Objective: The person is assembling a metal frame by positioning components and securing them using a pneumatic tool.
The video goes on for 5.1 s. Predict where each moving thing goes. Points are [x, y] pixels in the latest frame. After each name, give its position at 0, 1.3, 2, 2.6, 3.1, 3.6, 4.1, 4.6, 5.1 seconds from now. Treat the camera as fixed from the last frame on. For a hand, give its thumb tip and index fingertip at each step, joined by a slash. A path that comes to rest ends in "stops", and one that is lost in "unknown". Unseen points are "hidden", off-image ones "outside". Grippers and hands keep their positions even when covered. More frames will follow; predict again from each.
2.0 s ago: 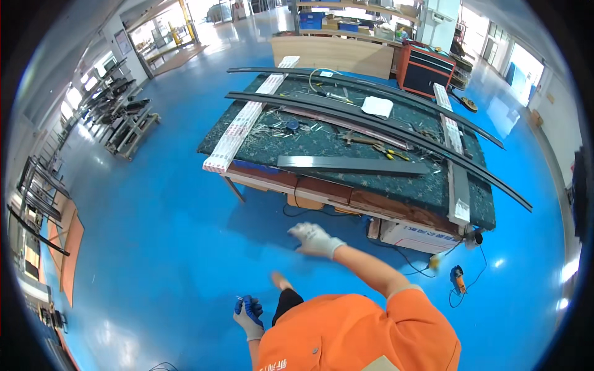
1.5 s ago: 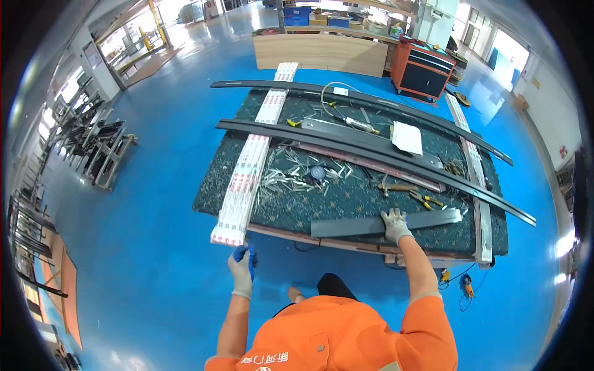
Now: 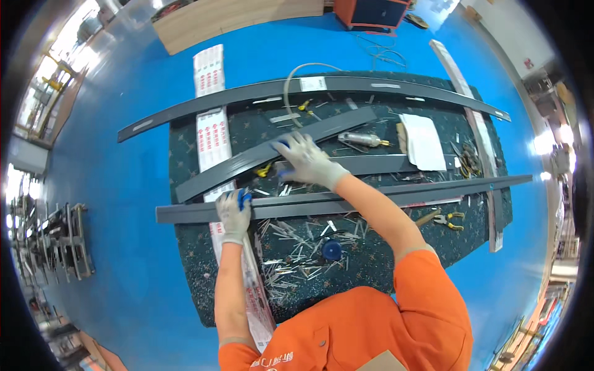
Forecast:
short wide gray metal profile: [274, 150] [275, 148] [275, 148] [275, 148] [276, 142] [275, 164] [279, 176] stops
long narrow gray metal profile: [348, 201] [397, 281] [374, 289] stops
silver pneumatic screwdriver with hose: [362, 140] [362, 140] [362, 140] [362, 140] [362, 140] [362, 140] [358, 139] [386, 131] [336, 297]
left hand: [246, 203]/[241, 192] [271, 290]/[265, 280] [262, 240]/[260, 242] [245, 140]/[236, 143] [237, 146]/[234, 138] [240, 244]/[238, 231] [255, 227]/[253, 218] [279, 272]/[285, 271] [284, 283]/[293, 277]
right hand: [289, 174]/[275, 147] [399, 280]/[394, 260] [339, 250]/[331, 234] [349, 241]/[347, 227] [342, 135]/[335, 113] [303, 169]/[299, 150] [353, 142]/[346, 129] [385, 137]/[383, 108] [340, 297]/[350, 275]

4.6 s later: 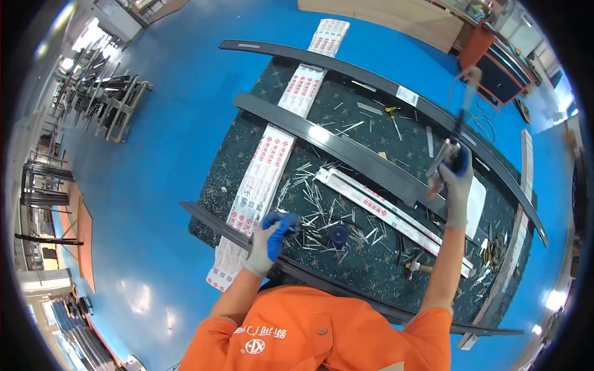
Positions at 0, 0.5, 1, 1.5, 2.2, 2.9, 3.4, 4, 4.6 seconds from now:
short wide gray metal profile: [334, 146] [334, 146] [334, 146] [334, 146] [334, 146] [329, 143] [324, 146] [254, 136] [260, 149]
long narrow gray metal profile: [343, 297] [343, 297] [343, 297] [343, 297] [343, 297] [343, 297] [343, 297] [295, 270] [291, 283]
silver pneumatic screwdriver with hose: [444, 162] [320, 266] [240, 322] [244, 309] [386, 246] [372, 255] stops
left hand: [287, 218]/[292, 221] [285, 228]/[296, 228] [233, 300]/[241, 300] [229, 286]/[235, 288] [230, 150]/[226, 128] [268, 104]/[282, 87] [256, 126]/[264, 111] [213, 171]/[224, 171] [239, 180]/[238, 177]
right hand: [441, 169]/[452, 145] [321, 272]/[343, 256] [265, 318]/[273, 298] [268, 324]/[279, 302] [391, 266]/[398, 249] [315, 261]/[327, 254] [312, 234]/[321, 225] [259, 246]/[263, 234] [257, 273]/[254, 264]

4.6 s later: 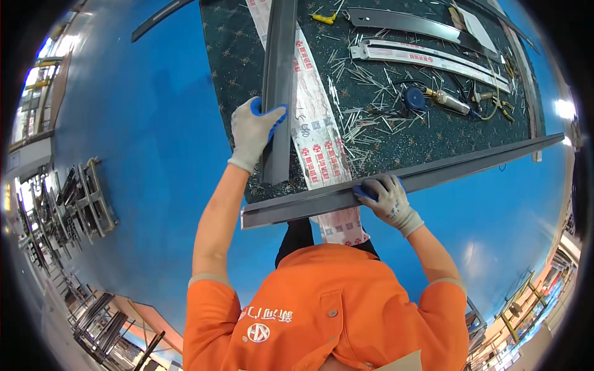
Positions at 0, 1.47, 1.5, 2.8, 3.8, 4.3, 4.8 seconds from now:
short wide gray metal profile: [279, 60] [271, 23] [273, 21] [313, 84] [325, 95] [335, 108] [335, 108]
long narrow gray metal profile: [404, 180] [422, 174] [422, 174] [407, 187] [411, 184] [409, 186] [406, 187]
left hand: [277, 114]/[271, 114] [248, 129]/[221, 103] [272, 142]/[249, 116] [323, 217]/[321, 208] [322, 220]/[307, 205] [327, 215]/[311, 201] [323, 217]/[306, 203]
right hand: [368, 197]/[361, 189] [370, 89]/[381, 50] [366, 87]/[379, 51] [313, 94]/[321, 87] [321, 124]/[329, 108] [386, 181]/[382, 175] [408, 177]/[406, 171]

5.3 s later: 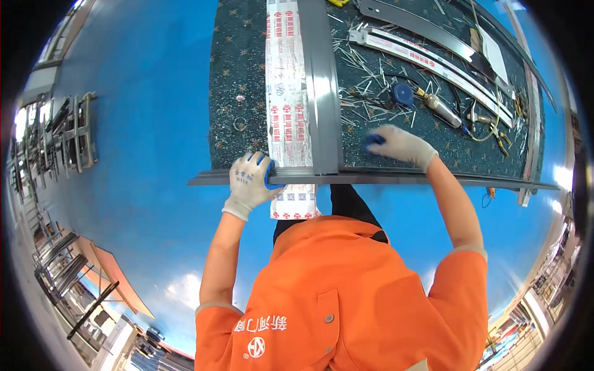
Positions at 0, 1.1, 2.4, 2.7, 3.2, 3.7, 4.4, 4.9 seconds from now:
short wide gray metal profile: [319, 65] [301, 69] [330, 68] [335, 69] [330, 68] [307, 69] [307, 73] [312, 47]
long narrow gray metal profile: [376, 177] [374, 174] [372, 177] [368, 176] [372, 178] [358, 177] [352, 177] [350, 176]
left hand: [278, 184]/[266, 165] [296, 187]/[287, 167] [293, 185]/[288, 171] [295, 184]/[288, 171] [311, 188]/[307, 173] [292, 185]/[290, 173] [292, 184]/[289, 174] [294, 181]/[291, 170]
right hand: [370, 153]/[369, 143] [304, 124]/[307, 116] [332, 126]/[333, 122] [337, 122]/[336, 118] [327, 105]/[332, 97] [303, 105]/[310, 99] [306, 104]/[317, 97] [312, 74]/[318, 75]

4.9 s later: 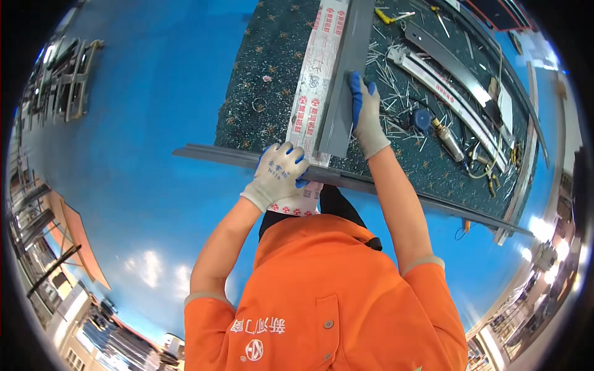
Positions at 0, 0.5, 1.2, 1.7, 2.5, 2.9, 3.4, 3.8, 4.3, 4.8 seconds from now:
short wide gray metal profile: [354, 54] [371, 22] [363, 66] [368, 82] [361, 80] [357, 79] [345, 76] [343, 69] [339, 68] [344, 55]
long narrow gray metal profile: [362, 185] [370, 172] [359, 188] [353, 206] [353, 205] [354, 204] [357, 196] [360, 186] [362, 184] [380, 188]
left hand: [303, 177]/[304, 165] [304, 175]/[301, 159] [289, 182]/[288, 171] [283, 195]/[283, 186] [283, 192]/[282, 184] [283, 191]/[280, 183] [286, 182]/[284, 171] [288, 184]/[285, 166] [287, 178]/[286, 159] [292, 179]/[288, 164]
right hand: [351, 78]/[353, 81] [390, 34]/[367, 36] [364, 95]/[365, 92] [363, 111]/[371, 104] [352, 114]/[359, 108] [349, 114]/[358, 107] [336, 112]/[343, 109] [337, 102]/[343, 99] [334, 103]/[339, 100] [331, 113]/[343, 102]

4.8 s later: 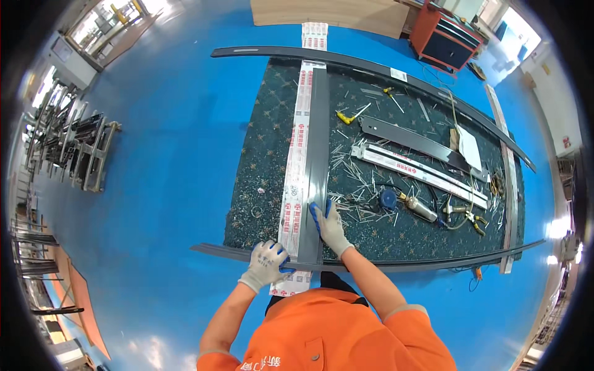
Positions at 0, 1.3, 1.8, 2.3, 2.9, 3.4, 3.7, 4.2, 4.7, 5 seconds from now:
silver pneumatic screwdriver with hose: [420, 209] [422, 210] [414, 207] [418, 207] [401, 225] [382, 225] stops
small silver screw: hidden hidden [284, 265] [285, 264] [292, 254] [294, 259] [295, 262] [297, 266] [300, 262] [301, 262]
left hand: [288, 269]/[283, 257] [274, 271]/[276, 261] [288, 271]/[287, 261] [292, 269]/[294, 270] [299, 261]/[303, 264] [289, 267]/[297, 273] [292, 279]/[296, 284] [292, 238]/[291, 237] [305, 225]/[300, 230] [302, 218]/[297, 224]
right hand: [313, 213]/[322, 201] [403, 222]/[411, 209] [418, 219]/[420, 202] [429, 221]/[429, 206] [410, 246]/[417, 226] [297, 293]/[304, 278] [289, 297]/[299, 289] [292, 281]/[301, 274] [296, 276]/[303, 270] [294, 274]/[304, 268]

